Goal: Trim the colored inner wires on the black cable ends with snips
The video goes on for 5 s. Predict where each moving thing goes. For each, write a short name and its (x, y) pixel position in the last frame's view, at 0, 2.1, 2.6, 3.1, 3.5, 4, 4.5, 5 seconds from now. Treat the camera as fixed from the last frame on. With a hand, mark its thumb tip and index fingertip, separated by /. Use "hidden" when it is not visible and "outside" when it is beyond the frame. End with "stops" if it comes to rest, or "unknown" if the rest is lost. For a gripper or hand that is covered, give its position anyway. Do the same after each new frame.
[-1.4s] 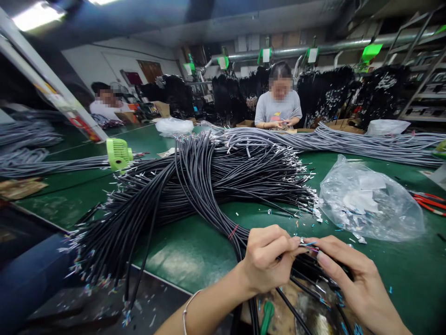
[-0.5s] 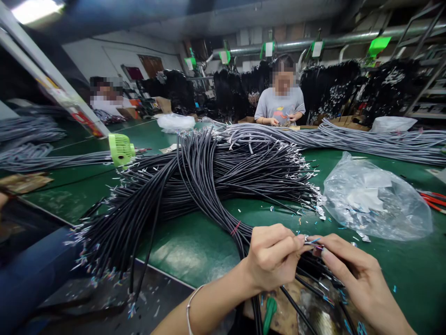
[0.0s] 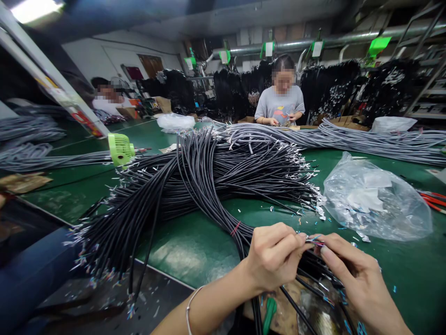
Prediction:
small black snips: (349, 266) (388, 238) (370, 243) (347, 254) (369, 250) (347, 258) (354, 246) (358, 261)
black cable with colored inner wires: (309, 241) (294, 241) (293, 246) (295, 247) (294, 242) (295, 245) (304, 243) (304, 242)
left hand: (304, 241)/(307, 246) (314, 241)/(314, 251) (314, 241)/(312, 251) (315, 242)/(312, 251) (312, 238)/(312, 252) (314, 241)/(313, 253) (315, 234)/(308, 256) (316, 237)/(312, 254)
right hand: (319, 253)/(308, 239) (354, 228)/(351, 229) (343, 233)/(341, 236) (346, 237)/(340, 228) (337, 235)/(332, 236) (330, 243)/(323, 240) (327, 242)/(318, 234) (328, 246)/(324, 241)

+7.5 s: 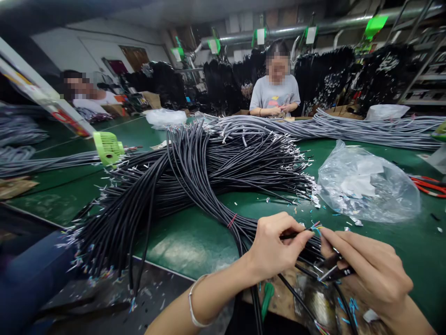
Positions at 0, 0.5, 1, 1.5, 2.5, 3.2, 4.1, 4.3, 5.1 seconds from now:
small black snips: (334, 267) (370, 251) (348, 250) (347, 244) (350, 245) (341, 236) (349, 229) (342, 228) (349, 241)
black cable with colored inner wires: (290, 235) (304, 234) (303, 230) (302, 231) (299, 231) (296, 234) (306, 234) (306, 240) hidden
left hand: (312, 234)/(305, 238) (310, 233)/(309, 238) (308, 233)/(309, 231) (312, 230)/(308, 248) (311, 229)/(308, 247) (314, 236)/(309, 239) (309, 230)/(306, 248) (310, 234)/(306, 255) (301, 237)/(325, 225)
right hand: (334, 248)/(325, 232) (334, 237)/(325, 225) (326, 236)/(319, 233) (323, 231)/(317, 232) (323, 232)/(318, 232) (320, 228)/(316, 230) (317, 232)/(312, 237) (315, 236)/(311, 244) (322, 231)/(317, 234)

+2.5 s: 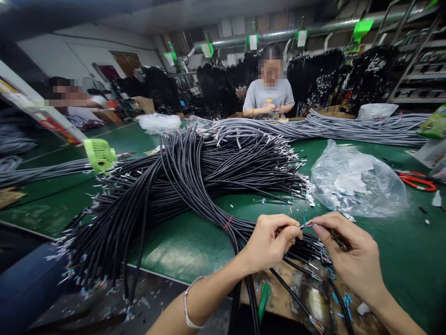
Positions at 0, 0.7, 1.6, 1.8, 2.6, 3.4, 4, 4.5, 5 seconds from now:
small black snips: (339, 240) (331, 232) (339, 225) (332, 224) (338, 236) (341, 222) (338, 226) (331, 237) (330, 245)
black cable with colored inner wires: (291, 229) (289, 232) (298, 232) (299, 237) hidden hidden hidden hidden hidden
black cable with colored inner wires: hidden hidden hidden hidden hidden hidden (302, 247) (291, 226) (286, 224)
left hand: (302, 226)/(300, 244) (306, 233)/(301, 237) (301, 228)/(299, 245) (302, 232)/(299, 252) (294, 235)/(315, 221) (298, 254)/(303, 266) (302, 250)/(304, 248) (298, 231)/(303, 220) (295, 225)/(295, 227)
right hand: (314, 229)/(309, 229) (311, 225)/(308, 228) (309, 229)/(305, 234) (307, 233)/(304, 241) (313, 228)/(309, 231) (329, 217)/(321, 213) (329, 224)/(319, 215) (318, 231)/(304, 215) (309, 234)/(301, 218)

